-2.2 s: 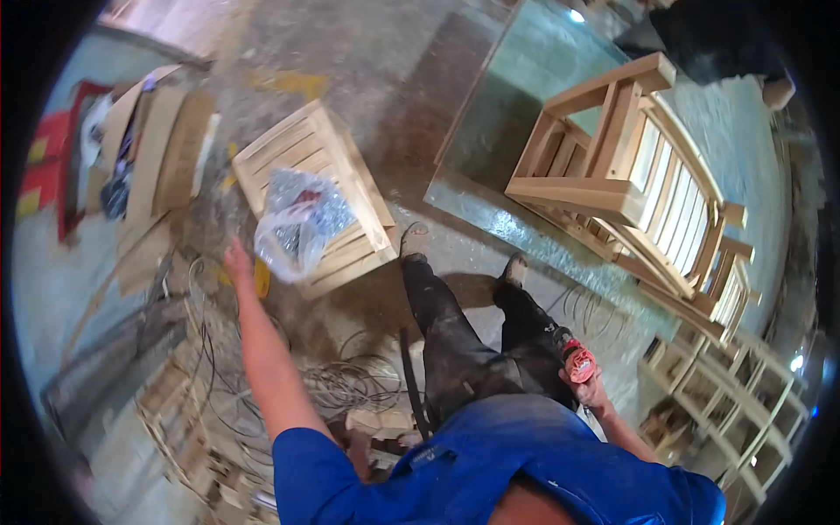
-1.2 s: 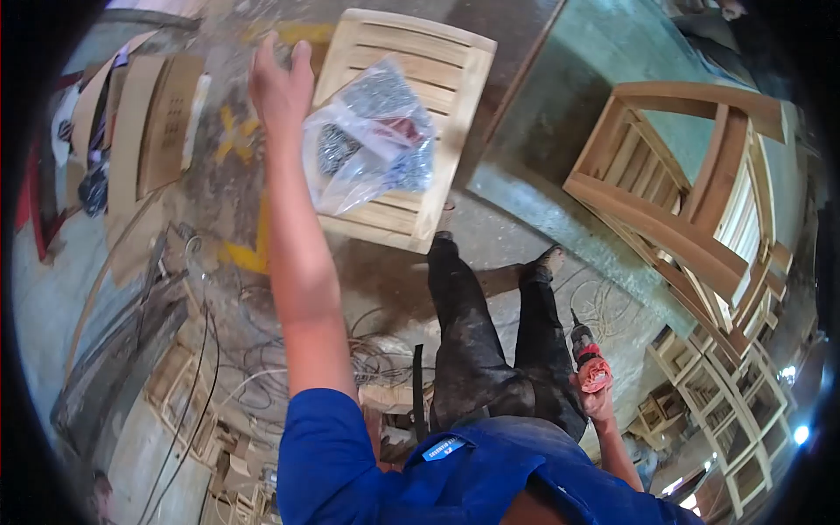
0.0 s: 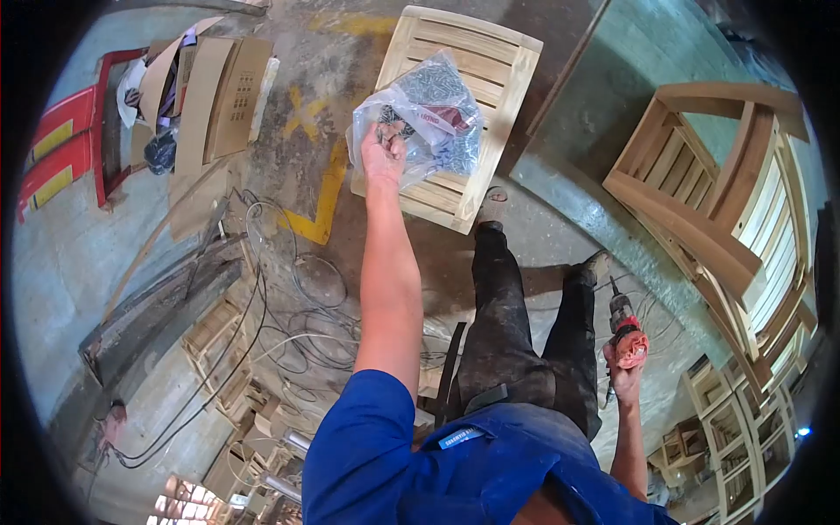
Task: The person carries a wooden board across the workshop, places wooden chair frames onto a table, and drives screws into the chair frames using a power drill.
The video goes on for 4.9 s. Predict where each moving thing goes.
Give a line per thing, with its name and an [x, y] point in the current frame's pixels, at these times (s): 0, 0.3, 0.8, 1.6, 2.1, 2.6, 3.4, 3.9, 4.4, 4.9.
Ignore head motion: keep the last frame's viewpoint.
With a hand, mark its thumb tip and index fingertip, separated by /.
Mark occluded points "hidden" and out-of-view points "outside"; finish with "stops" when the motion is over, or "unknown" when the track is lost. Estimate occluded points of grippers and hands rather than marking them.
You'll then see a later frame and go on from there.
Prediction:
red power drill: [627, 339] [620, 328] [672, 345] [685, 299] [685, 281] [676, 244] [667, 223] [690, 304] [689, 321] [689, 320]
handful of dark screws: [388, 131] [461, 171] [587, 263] [647, 248] [642, 241] [638, 215] hidden hidden [656, 266] [659, 268]
left hand: [374, 121]/[383, 127] [379, 120]/[383, 124] [590, 252]/[596, 253] [654, 239]/[652, 241] [646, 224]/[649, 232] [634, 197]/[638, 202] [588, 248]/[592, 243] [641, 262]/[642, 258] [658, 267]/[654, 266] [659, 265]/[657, 269]
right hand: [609, 349]/[618, 343] [602, 349]/[609, 341] [655, 360]/[662, 352] [668, 315]/[672, 308] [667, 295]/[667, 286] [658, 263]/[663, 253] [646, 238]/[650, 234] [672, 316]/[674, 306] [674, 332]/[677, 318] [675, 331]/[677, 317]

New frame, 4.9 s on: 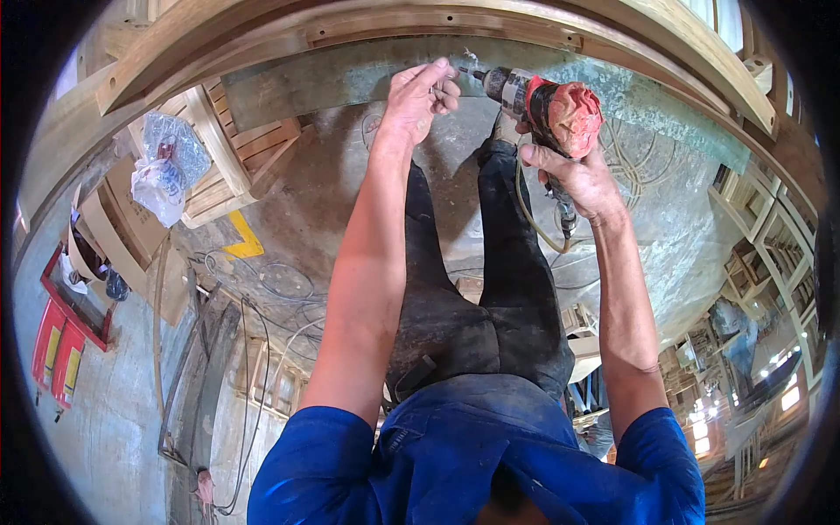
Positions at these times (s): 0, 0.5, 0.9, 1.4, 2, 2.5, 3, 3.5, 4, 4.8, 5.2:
red power drill: [555, 113] [548, 105] [544, 97] [554, 85] [544, 58] [538, 80] [492, 30] [589, 140] [621, 149] [638, 144] [638, 141]
handful of dark screws: [450, 70] [445, 65] [449, 66] [453, 54] [469, 37] hidden hidden hidden [540, 85] [570, 71] hidden
left hand: [442, 67]/[451, 73] [436, 62]/[441, 65] [442, 62]/[450, 63] [448, 47]/[452, 46] [460, 24]/[465, 32] [421, 66]/[430, 68] [381, 111]/[387, 99] [457, 74]/[462, 68] [535, 63]/[540, 59] [576, 46]/[577, 49] [590, 44]/[595, 49]
right hand: [522, 150]/[528, 121] [514, 143]/[519, 117] [511, 135]/[515, 109] [524, 121]/[524, 102] [511, 95]/[522, 80] [471, 60]/[490, 58] [465, 53]/[475, 53] [546, 172]/[556, 143] [587, 175]/[594, 149] [601, 164]/[607, 152] [598, 151]/[611, 135]

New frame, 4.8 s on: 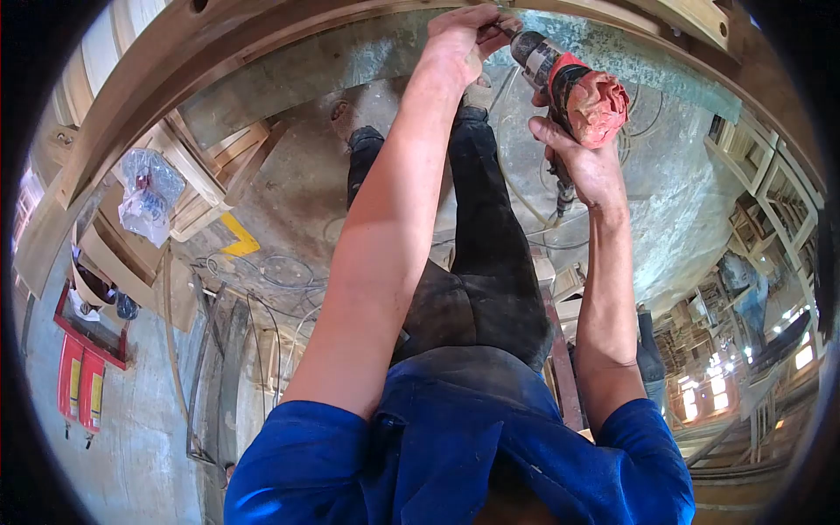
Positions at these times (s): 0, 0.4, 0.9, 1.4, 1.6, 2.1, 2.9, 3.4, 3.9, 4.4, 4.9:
red power drill: [577, 94] [579, 91] [567, 36] [552, 27] [543, 64] [536, 63] [439, 118] [556, 235] [615, 247] [657, 39] outside
slatted wooden chair frame: [210, 33] [210, 33] [210, 33] [210, 33] [210, 33] [210, 33] outside hidden hidden hidden hidden
handful of dark screws: [496, 28] hidden hidden hidden hidden hidden hidden hidden hidden hidden outside
left hand: outside/[500, 2] outside outside [490, 4]/[499, 9] [435, 54]/[441, 53] [320, 122]/[327, 114] [157, 36]/[168, 81] unknown
right hand: [533, 123]/[543, 108] [532, 109]/[546, 89] [518, 63]/[529, 55] [505, 39]/[518, 35] [499, 28]/[516, 28] [497, 16]/[509, 16] [477, 153]/[474, 112] [545, 267]/[563, 232] [591, 273]/[600, 258] [622, 83]/[627, 46] outside

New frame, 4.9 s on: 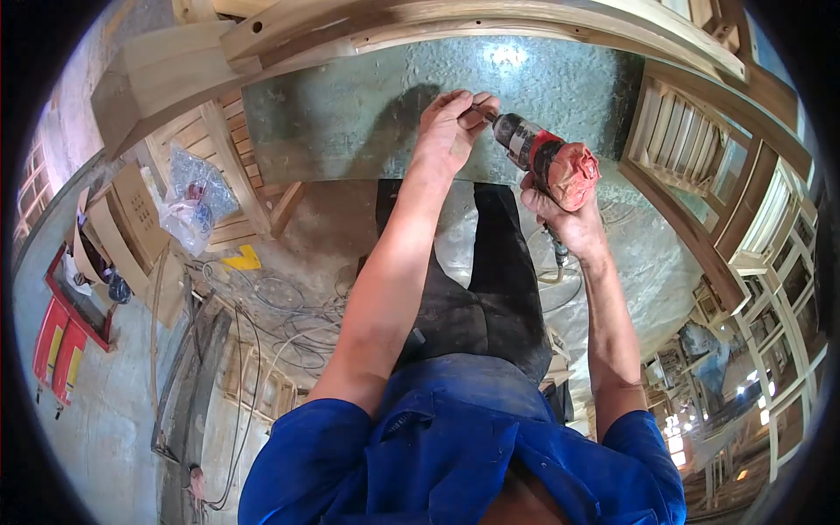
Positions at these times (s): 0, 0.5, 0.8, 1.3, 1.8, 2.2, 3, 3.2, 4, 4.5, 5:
red power drill: [556, 165] [560, 78] [540, 42] [523, 32] [511, 22] [474, 59] [382, 36] [365, 36] [398, 63] [501, 106] [623, 147]
handful of dark screws: [483, 113] hidden hidden hidden hidden [398, 66] hidden hidden hidden hidden hidden
left hand: [466, 94]/[466, 92] [491, 34]/[501, 28] [480, 17]/[487, 15] [443, 82]/[446, 76] [419, 82]/[418, 81] [389, 56]/[394, 58] [357, 38]/[363, 42] [363, 40]/[365, 46] [200, 196]/[198, 199] [187, 223]/[189, 219] [554, 61]/[554, 67]
right hand: [524, 195]/[535, 181] [528, 108]/[540, 99] [516, 74]/[526, 68] [502, 51]/[516, 48] [498, 50]/[508, 42] [452, 111]/[461, 87] [386, 82]/[395, 65] [368, 75]/[383, 61] [374, 65]/[387, 65] [468, 138]/[490, 111] [591, 169]/[609, 140]

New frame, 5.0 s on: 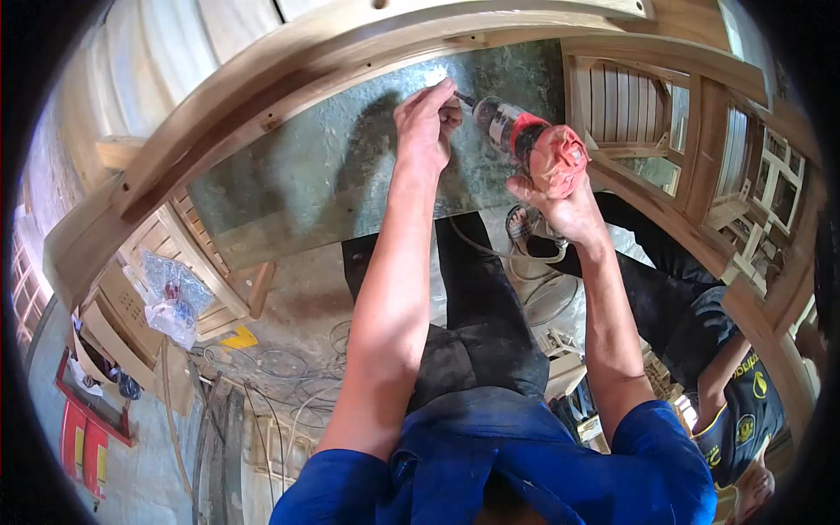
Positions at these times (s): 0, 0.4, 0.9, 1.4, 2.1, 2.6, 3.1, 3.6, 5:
red power drill: [541, 150] [565, 106] [543, 59] [532, 75] [519, 63] [524, 140] stops
slatted wooden chair frame: [262, 59] [262, 59] [262, 59] [262, 59] [262, 59] outside outside [115, 212] [244, 484]
left hand: [447, 82]/[450, 88] [484, 55]/[496, 58] [476, 29]/[490, 27] [445, 97]/[446, 102] [240, 177]/[200, 188] [206, 152]/[183, 158] [225, 152]/[210, 150] [31, 258]/[52, 241] unknown
right hand: [510, 187]/[524, 147] [528, 134]/[535, 117] [507, 82]/[516, 77] [492, 62]/[497, 59] [510, 87]/[508, 62] [532, 168]/[545, 141] [588, 44]/[557, 20] [574, 123]/[526, 107] [526, 487]/[570, 429]

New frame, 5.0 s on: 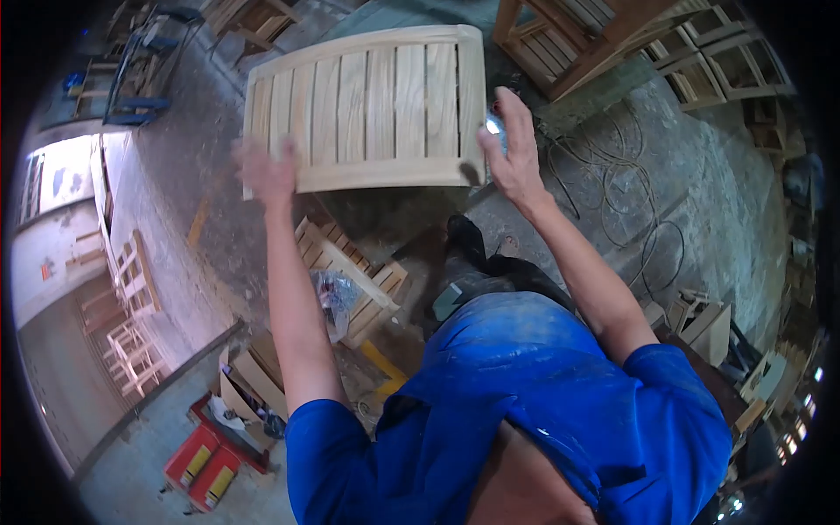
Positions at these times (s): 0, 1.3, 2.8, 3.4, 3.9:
slatted wooden chair frame: [365, 115] [363, 120] [460, 185] [467, 161] [468, 171]
left hand: [284, 138]/[244, 137] [262, 91]/[265, 102] [347, 96]/[334, 119] [323, 107]/[320, 123] [333, 105]/[324, 125]
right hand: [486, 132]/[491, 108] [460, 144]/[468, 145] [531, 259]/[563, 247] [529, 267]/[559, 249] [531, 278]/[561, 252]

